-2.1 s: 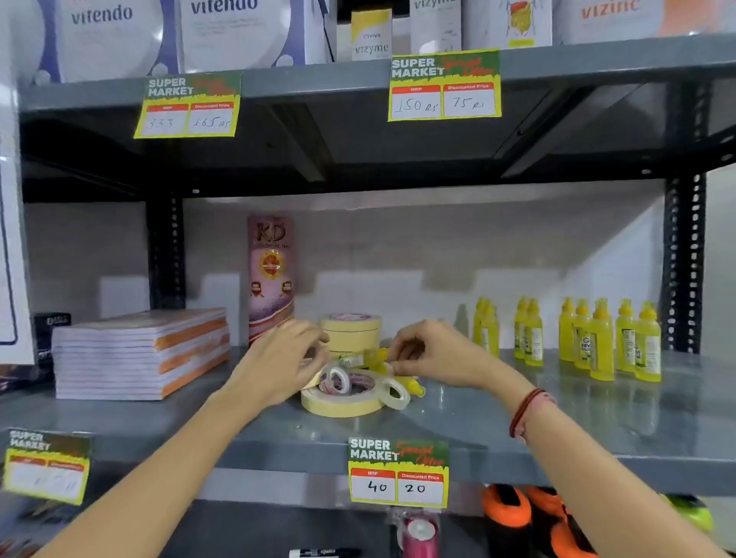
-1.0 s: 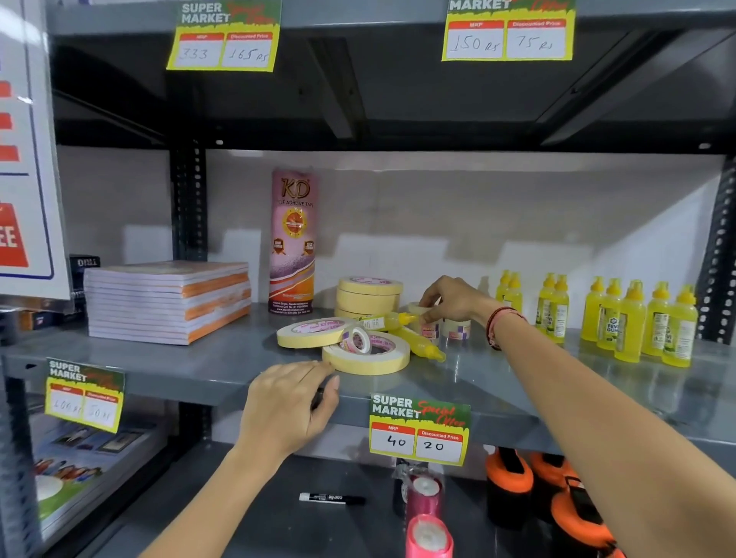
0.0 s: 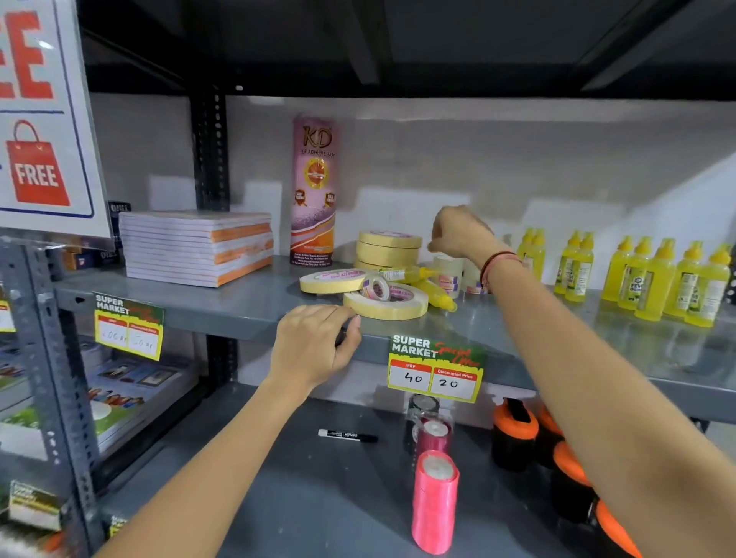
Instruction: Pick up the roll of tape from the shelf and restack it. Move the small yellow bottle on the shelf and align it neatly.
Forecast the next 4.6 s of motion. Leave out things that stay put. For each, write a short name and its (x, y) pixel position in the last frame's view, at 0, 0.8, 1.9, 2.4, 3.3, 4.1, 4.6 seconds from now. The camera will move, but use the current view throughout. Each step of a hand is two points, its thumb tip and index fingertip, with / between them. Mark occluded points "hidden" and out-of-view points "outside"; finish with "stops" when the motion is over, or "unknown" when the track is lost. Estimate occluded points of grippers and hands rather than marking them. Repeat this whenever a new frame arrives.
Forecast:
small clear tape roll: (375, 289) (415, 243) (446, 254) (441, 259) (447, 252) stops
thin yellow masking tape roll: (333, 281) (333, 281) (333, 281) (333, 281) (328, 280) (375, 227) (376, 227)
right hand: (418, 246)/(431, 242) (423, 238)/(422, 233) (430, 259)/(449, 242) (430, 253)/(451, 239) (334, 274)/(344, 277) (369, 227)/(379, 231) (367, 235)/(384, 233)

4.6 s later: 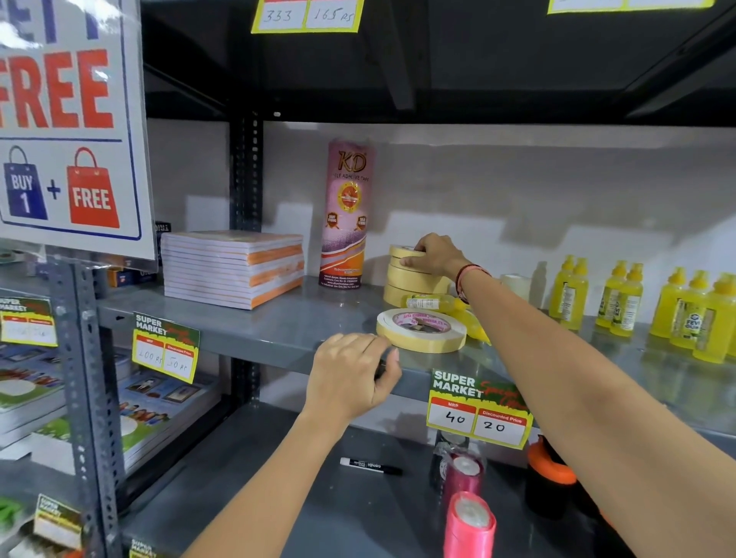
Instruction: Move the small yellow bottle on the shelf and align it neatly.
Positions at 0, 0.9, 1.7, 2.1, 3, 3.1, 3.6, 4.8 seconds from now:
wide yellow masking tape roll: (421, 329) (410, 311) (421, 246) (417, 246) (419, 247) (425, 247) stops
small yellow glue bottle: (435, 304) (435, 304) (435, 304) (435, 304) (435, 304) (435, 304) (402, 320) (626, 314)
right hand: (400, 259)/(416, 257) (406, 321)/(399, 311) (416, 249)/(418, 247) (404, 246)/(413, 243) (392, 251)/(406, 222) (388, 241)/(385, 217) (423, 306)/(384, 318) (609, 316)/(638, 317)

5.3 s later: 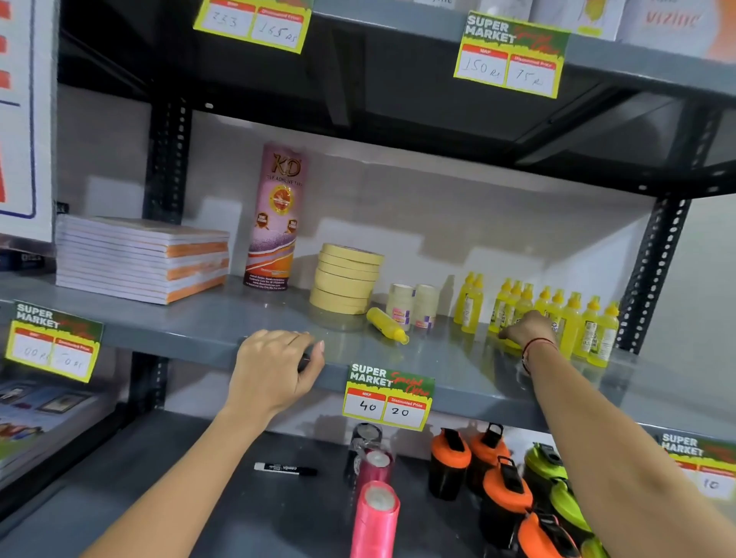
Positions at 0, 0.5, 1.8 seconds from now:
small yellow glue bottle: (386, 326) (388, 327) (486, 311)
right hand: (504, 336)/(517, 337) (411, 312)/(382, 305) (471, 332)/(486, 335)

